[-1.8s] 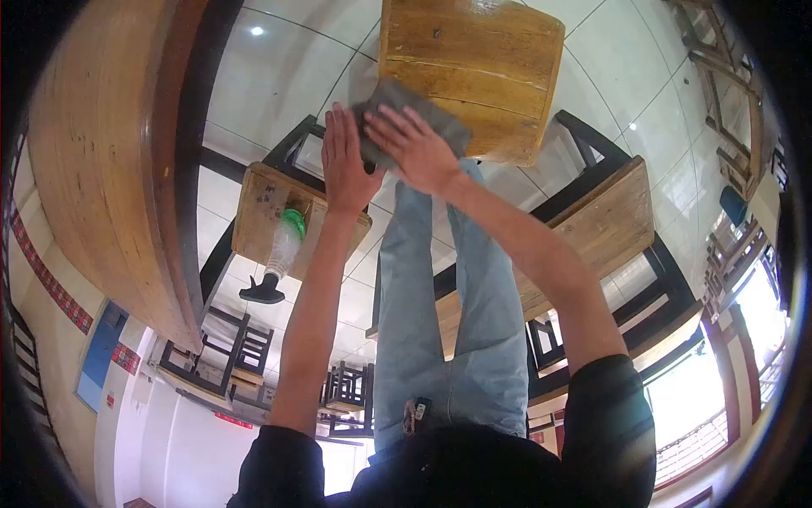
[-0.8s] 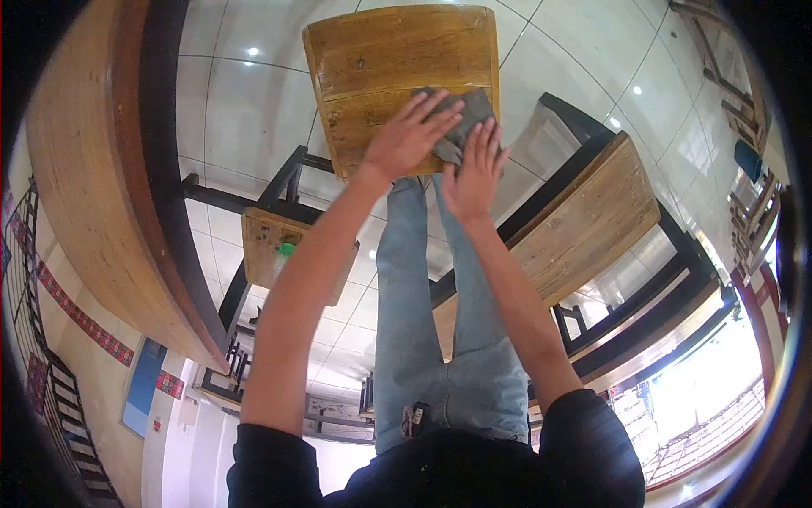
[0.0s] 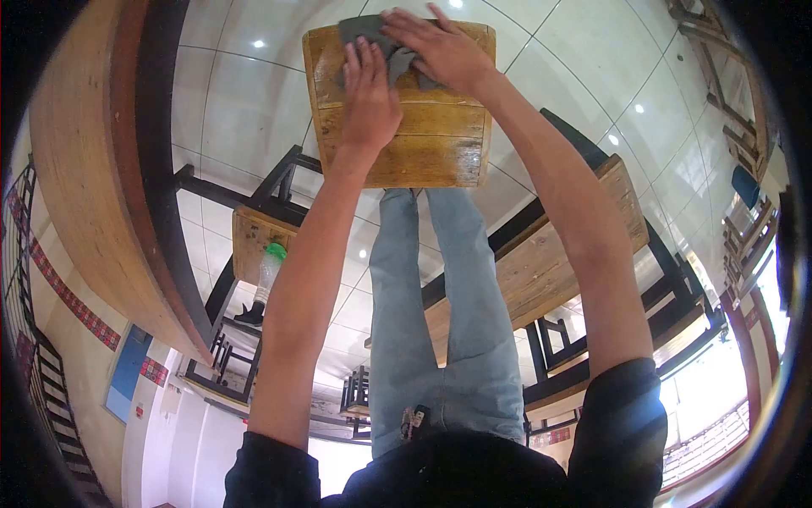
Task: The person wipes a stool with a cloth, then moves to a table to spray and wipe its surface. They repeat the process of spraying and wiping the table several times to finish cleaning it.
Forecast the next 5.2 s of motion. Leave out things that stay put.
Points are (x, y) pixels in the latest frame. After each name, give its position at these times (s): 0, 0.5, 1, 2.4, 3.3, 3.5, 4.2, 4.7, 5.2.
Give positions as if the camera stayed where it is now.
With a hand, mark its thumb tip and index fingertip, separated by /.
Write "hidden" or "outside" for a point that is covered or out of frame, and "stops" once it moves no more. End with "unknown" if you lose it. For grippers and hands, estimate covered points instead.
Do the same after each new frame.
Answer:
gray cleaning cloth: (387, 48) (478, 68) (368, 43) (349, 130) (394, 157) (355, 161) (454, 159) (482, 130) (461, 81)
left hand: (387, 85)/(375, 42) (451, 85)/(486, 66) (330, 84)/(350, 40) (331, 174)/(330, 135) (354, 187)/(388, 164) (324, 202)/(338, 171) (432, 188)/(459, 163) (337, 166)/(325, 127) (364, 175)/(336, 136)
right hand: (413, 64)/(381, 34) (471, 109)/(502, 79) (358, 66)/(369, 21) (344, 152)/(337, 108) (395, 197)/(411, 155) (350, 193)/(352, 151) (452, 205)/(469, 166) (463, 174)/(504, 135) (451, 72)/(493, 45)

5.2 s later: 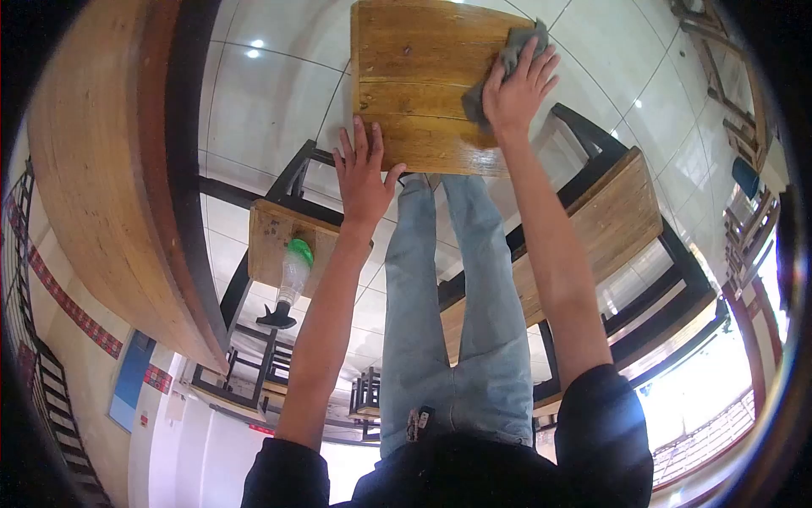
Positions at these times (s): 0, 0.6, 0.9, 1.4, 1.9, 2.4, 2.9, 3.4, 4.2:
gray cleaning cloth: (505, 71) (391, 51) (382, 140) (499, 147) (515, 42) (393, 50) (516, 55) (403, 150) (534, 120)
left hand: (404, 163)/(376, 122) (389, 168)/(348, 138) (374, 188)/(342, 154) (398, 179)/(379, 139) (397, 171)/(379, 137) (397, 171)/(378, 137) (389, 173)/(373, 141) (362, 185)/(335, 153) (396, 137)/(352, 113)
right hand: (495, 62)/(535, 39) (361, 80)/(342, 41) (365, 177)/(341, 146) (485, 178)/(488, 140) (500, 66)/(517, 30) (366, 67)/(347, 29) (495, 75)/(516, 45) (388, 188)/(364, 154) (530, 136)/(541, 119)

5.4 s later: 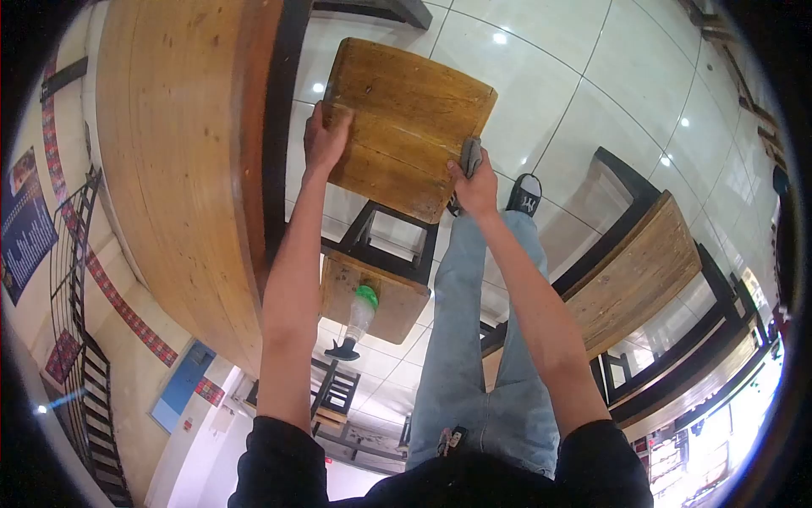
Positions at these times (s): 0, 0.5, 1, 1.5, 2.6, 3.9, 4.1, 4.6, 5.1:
gray cleaning cloth: (468, 163) (474, 165) (486, 202) (436, 284) (568, 379) (603, 369) (589, 385) (517, 391) (534, 379)
square wooden stool with glossy seat: (402, 127) (399, 128) (410, 144) stops
spray bottle with black trigger and green base: (358, 320) (358, 320) (358, 320) (354, 324) (510, 344) (540, 343) (547, 364) (548, 389) (609, 329)
left hand: (350, 111)/(326, 106) (362, 144)/(321, 118) (416, 279)/(399, 264) (368, 329)/(345, 336) (519, 352)/(523, 336) (556, 344)/(551, 334) (567, 361)/(567, 354) (554, 395)/(554, 387) (622, 340)/(619, 330)
right hand: (448, 162)/(472, 148) (451, 163)/(471, 146) (472, 210)/(481, 200) (427, 289)/(436, 276) (568, 377)/(572, 381) (605, 366)/(609, 367) (590, 384)/(595, 385) (519, 396)/(520, 393) (535, 384)/(537, 382)

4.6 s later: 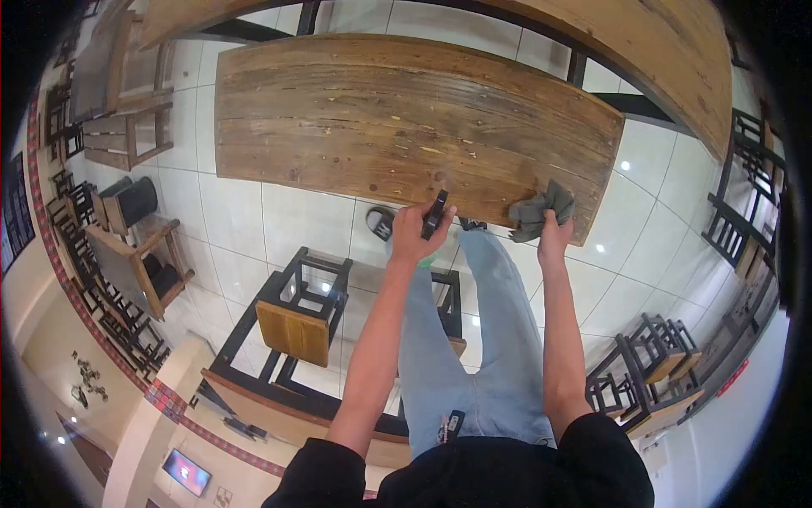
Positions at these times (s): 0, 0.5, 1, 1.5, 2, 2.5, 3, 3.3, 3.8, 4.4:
gray cleaning cloth: (540, 211) (479, 213) (388, 207) (422, 219) (509, 234) (546, 251) (561, 252) (570, 258) (574, 261) (539, 226)
spray bottle with black trigger and green base: (429, 235) (296, 213) (253, 238) (287, 234) (408, 244) (470, 264) (534, 237) (556, 245) (567, 230) (534, 211)
left hand: (455, 209)/(442, 212) (307, 179)/(301, 194) (264, 210)/(262, 223) (304, 206)/(300, 216) (426, 222)/(414, 228) (495, 238)/(477, 247) (548, 217)/(533, 220) (573, 240)/(557, 238) (580, 229)/(575, 212) (517, 216)/(537, 191)
right hand: (547, 209)/(552, 199) (486, 211)/(496, 197) (393, 203)/(397, 191) (428, 217)/(434, 204) (517, 234)/(521, 219) (554, 252)/(556, 240) (567, 255)/(570, 242) (576, 259)/(578, 248) (582, 261)/(583, 253) (543, 231)/(543, 223)

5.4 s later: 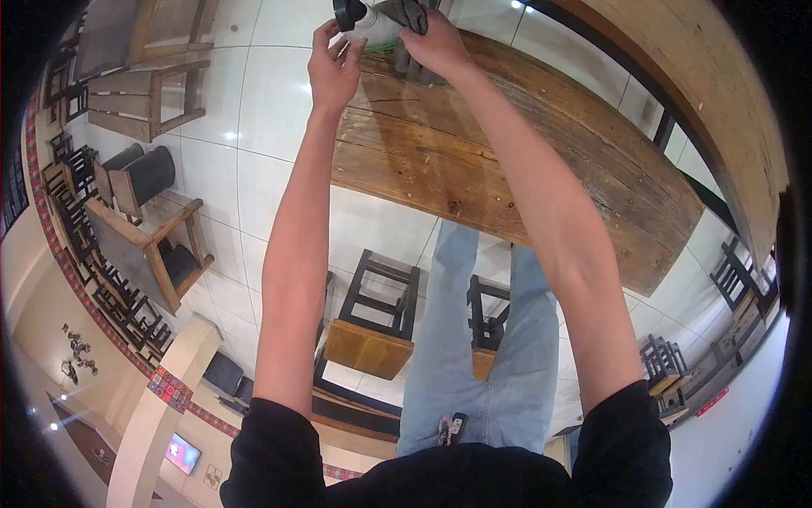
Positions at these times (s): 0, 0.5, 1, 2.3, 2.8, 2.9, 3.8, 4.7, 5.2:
gray cleaning cloth: (411, 36) (523, 153) (640, 236) (648, 156) (693, 221) (686, 244) (669, 201) (684, 230) (660, 195)
left hand: (363, 39)/(339, 22) (490, 154)/(475, 144) (632, 230)/(638, 214) (584, 166)/(597, 118) (576, 160)/(593, 115) (574, 158)/(591, 112) (577, 158)/(590, 111) (677, 221)/(684, 218) (643, 179)/(650, 177)
right hand: (393, 28)/(404, 9) (539, 144)/(528, 138) (647, 248)/(652, 231) (638, 162)/(651, 147) (687, 225)/(698, 224) (680, 246)/(689, 247) (660, 200)/(670, 188) (673, 244)/(688, 239) (642, 197)/(656, 184)

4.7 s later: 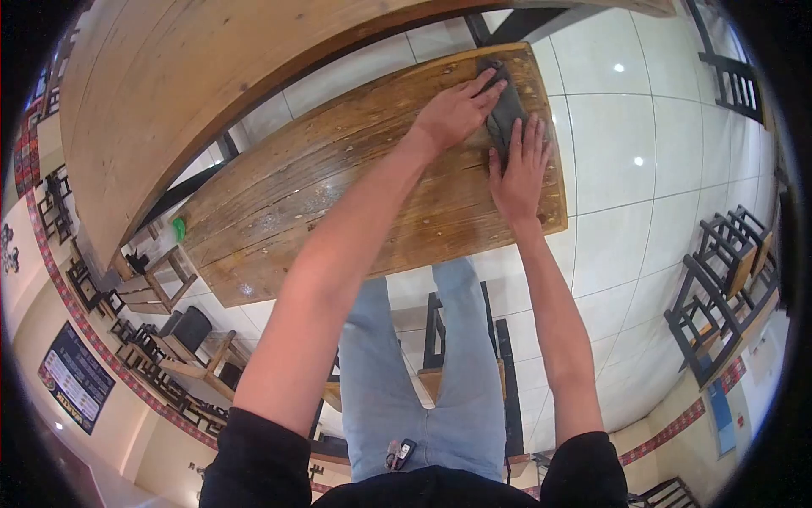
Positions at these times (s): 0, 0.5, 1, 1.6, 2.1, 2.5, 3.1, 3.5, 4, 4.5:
gray cleaning cloth: (504, 112) (374, 138) (210, 219) (249, 224) (462, 182) (291, 200) (196, 248) (197, 249) (288, 192) (232, 241)
left hand: (480, 114)/(495, 96) (336, 153)/(349, 137) (206, 250)/(204, 237) (259, 252)/(237, 233) (448, 200)/(460, 175) (282, 220)/(286, 200) (202, 269)/(190, 252) (214, 269)/(199, 255) (291, 214)/(292, 192) (230, 263)/(226, 245)
right hand: (497, 149)/(515, 118) (366, 162)/(362, 134) (218, 234)/(198, 222) (264, 228)/(248, 224) (482, 227)/(470, 192) (310, 226)/(293, 199) (213, 255)/(192, 247) (205, 238)/(193, 248) (320, 212)/(287, 190) (253, 258)/(233, 237)

